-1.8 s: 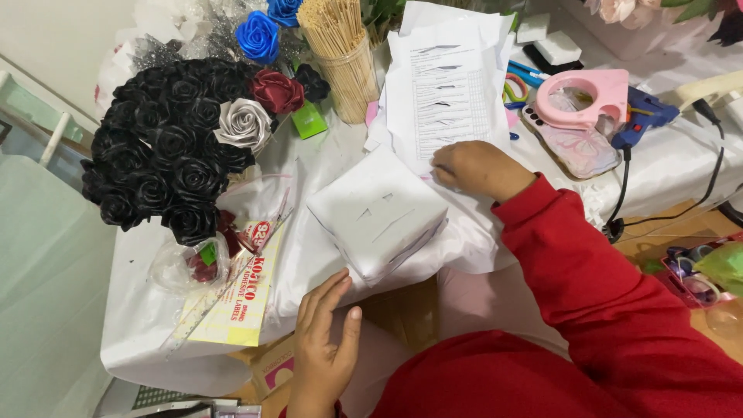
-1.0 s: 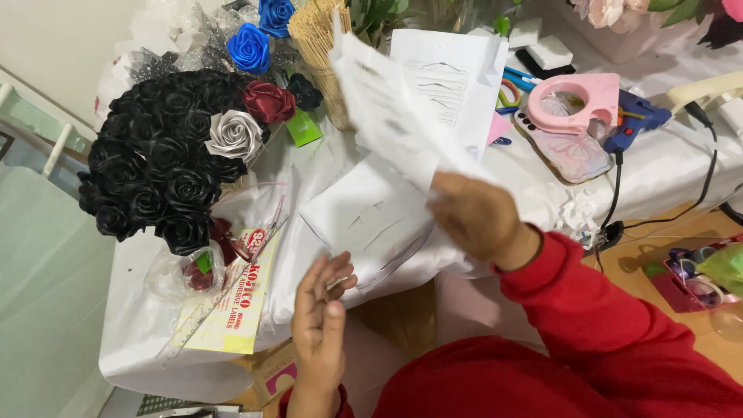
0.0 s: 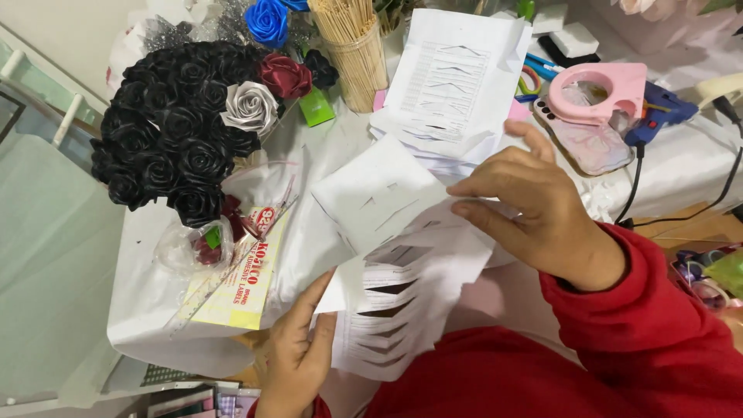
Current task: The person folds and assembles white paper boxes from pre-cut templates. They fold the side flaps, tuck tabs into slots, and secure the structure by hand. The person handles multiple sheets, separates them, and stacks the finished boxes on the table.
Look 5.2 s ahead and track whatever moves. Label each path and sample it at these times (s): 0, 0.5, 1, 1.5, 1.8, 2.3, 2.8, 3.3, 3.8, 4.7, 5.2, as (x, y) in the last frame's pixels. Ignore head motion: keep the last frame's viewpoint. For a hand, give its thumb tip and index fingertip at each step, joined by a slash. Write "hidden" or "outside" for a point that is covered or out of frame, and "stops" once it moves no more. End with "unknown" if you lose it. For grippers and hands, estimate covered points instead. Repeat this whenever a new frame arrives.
white printed paper sheet with slits: (395, 296) (378, 297) (381, 288) (368, 298) (349, 282) (349, 275) (351, 274) (371, 275) (376, 276) (408, 290) (409, 294)
thin white strip of tape: hidden hidden hidden hidden hidden hidden hidden hidden (439, 279) (455, 292) (467, 297)
left hand: (331, 310)/(331, 270) (384, 278)/(388, 267) (350, 271)/(374, 263) (341, 267)/(365, 267) (443, 322)/(400, 284) (385, 313)/(401, 287) (394, 302)/(398, 286) (387, 298)/(398, 287) (373, 297)/(384, 289) (432, 304)/(432, 311) (428, 304)/(434, 311)
right hand: (457, 205)/(457, 194) (424, 257)/(415, 203) (428, 283)/(415, 264) (402, 289)/(406, 290) (407, 275)/(406, 278) (421, 286)/(415, 284) (418, 288)/(409, 288) (434, 289)/(437, 300) (454, 275)/(466, 285) (472, 290)/(475, 299) (485, 290)/(493, 301)

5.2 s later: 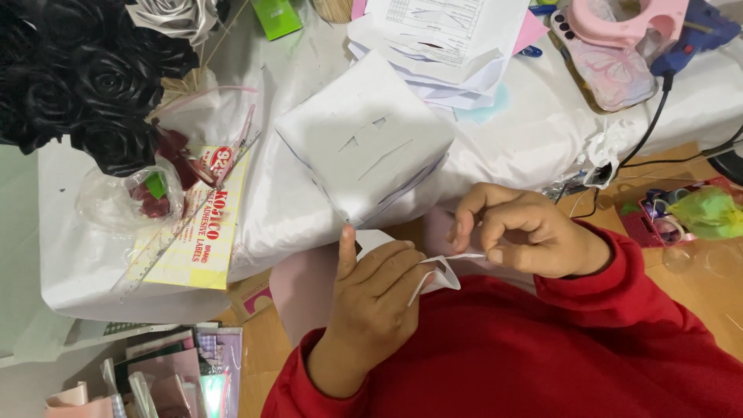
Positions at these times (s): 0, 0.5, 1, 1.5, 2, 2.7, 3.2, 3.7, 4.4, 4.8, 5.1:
white printed paper sheet with slits: (401, 255) (397, 253) (441, 235) (449, 243) (387, 212) (434, 198) outside (475, 7) stops
white paper-wrapped box: (366, 139) (366, 139) (366, 139) (366, 139) (366, 139) (366, 139) (366, 139) (366, 139) (366, 168) (367, 160) (373, 153)
thin white strip of tape: (467, 257) (669, 124) (612, 144) hidden hidden hidden hidden hidden hidden hidden hidden
left hand: (422, 265)/(428, 272) (382, 268)/(394, 269) (417, 261)/(424, 266) (351, 297)/(340, 252) unknown
right hand: (489, 249)/(497, 260) (673, 118)/(682, 116) (607, 162)/(609, 134) (477, 310)/(517, 235) (490, 254)/(502, 178) (551, 114)/(509, 95) outside (469, 47)/(470, 18) (442, 181)/(453, 113) (441, 164)/(452, 139) (446, 153)/(467, 132)

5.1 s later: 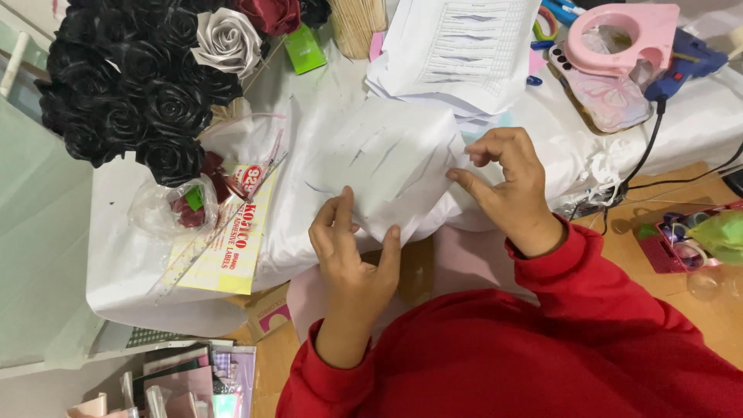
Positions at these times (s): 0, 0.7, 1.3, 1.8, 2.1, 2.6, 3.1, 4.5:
white paper-wrapped box: (385, 166) (384, 157) (384, 178) (368, 194) (359, 198) (362, 189) (410, 196) (410, 196)
left hand: (394, 227)/(350, 191) (396, 219)/(381, 199) (383, 247)/(332, 220) (353, 259)/(277, 212) (401, 269)/(277, 201) (422, 241)/(347, 196) (441, 259)/(394, 218) (441, 257)/(407, 213)
right hand: (452, 167)/(470, 147) (440, 185)/(462, 160) (450, 188)/(449, 169) (422, 270)/(449, 244) (416, 267)/(431, 253) (430, 273)/(434, 243) (480, 234)/(483, 193) (475, 197)/(483, 197)

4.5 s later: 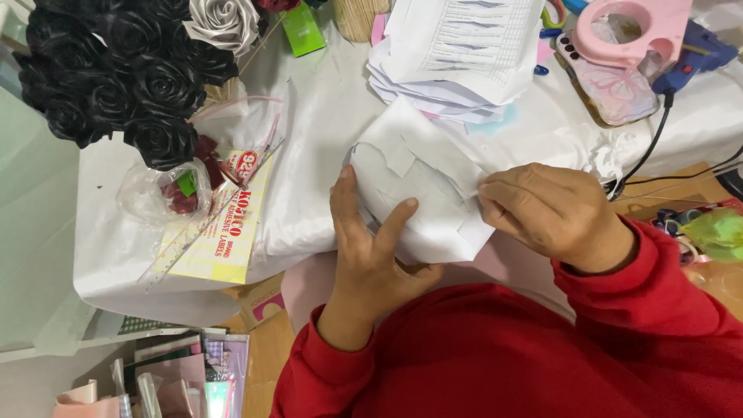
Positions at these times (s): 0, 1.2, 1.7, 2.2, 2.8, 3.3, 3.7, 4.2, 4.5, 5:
white paper-wrapped box: (420, 183) (428, 190) (437, 189) (438, 187) (443, 190) (450, 193) (448, 197) (385, 147) (401, 115) (390, 122)
left hand: (443, 250)/(411, 203) (469, 254)/(434, 210) (489, 261)/(458, 211) (488, 251)/(459, 208) (496, 263)/(463, 214) (507, 276)/(484, 218) (500, 288)/(485, 229) (408, 212)/(417, 216) (413, 226)/(400, 205) (420, 208)/(406, 206)
right hand: (481, 188)/(490, 188) (478, 207)/(491, 171) (503, 188)/(503, 160) (517, 163)/(516, 142) (503, 205)/(497, 152) (492, 195)/(505, 158) (507, 183)/(506, 174) (475, 180)/(464, 180) (441, 197)/(432, 193) (424, 209)/(422, 206)

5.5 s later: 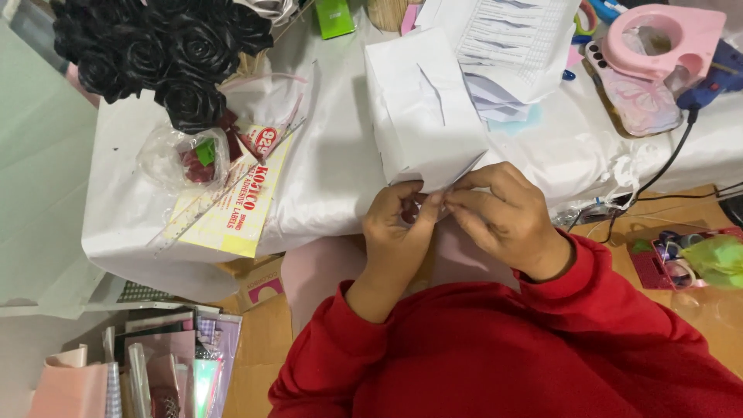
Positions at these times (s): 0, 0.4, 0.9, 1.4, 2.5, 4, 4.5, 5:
white paper-wrapped box: (425, 113) (425, 114) (423, 114) (420, 114) (403, 112) (409, 116) (423, 114) (420, 112)
left hand: (438, 197)/(423, 189) (436, 189)/(426, 194) (467, 211)/(436, 187) (448, 206)/(428, 195) (444, 224)/(399, 190) (439, 214)/(429, 194) (463, 213)/(441, 188) (455, 205)/(424, 183)
right hand: (452, 200)/(447, 197) (455, 203)/(452, 199) (474, 203)/(471, 200) (494, 208)/(493, 203) (629, 180)/(634, 159) (467, 197)/(466, 201) (463, 213)/(458, 213) (458, 219)/(453, 222)

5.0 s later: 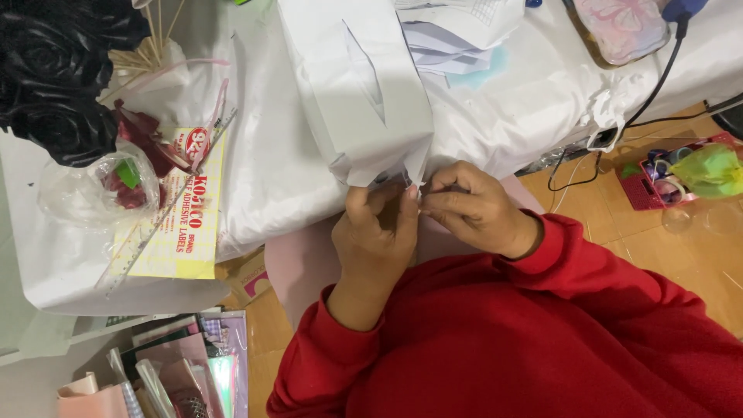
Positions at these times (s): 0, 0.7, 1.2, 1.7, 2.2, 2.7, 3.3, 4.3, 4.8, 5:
white paper-wrapped box: (358, 88) (349, 88) (341, 81) (343, 81) (339, 80) (345, 79) (347, 86) (355, 85) stops
small white scrap of tape: (420, 200) (417, 224) (604, 104) (626, 87) hidden hidden hidden hidden hidden hidden
left hand: (416, 191)/(376, 174) (411, 189)/(373, 177) (404, 205)/(362, 180) (401, 208)/(360, 186) (398, 208)/(361, 184) (391, 212)/(360, 182) (394, 214)/(362, 184) (398, 210)/(373, 179) (402, 212)/(377, 180) (407, 210)/(383, 180)
right hand: (425, 202)/(419, 206) (426, 220)/(424, 223) (601, 108)/(609, 108) (629, 91)/(642, 80) (647, 85)/(650, 84) (428, 192)/(431, 169) (409, 179)/(421, 156) (416, 189)/(429, 180) (423, 188)/(439, 182) (424, 190)/(437, 187)

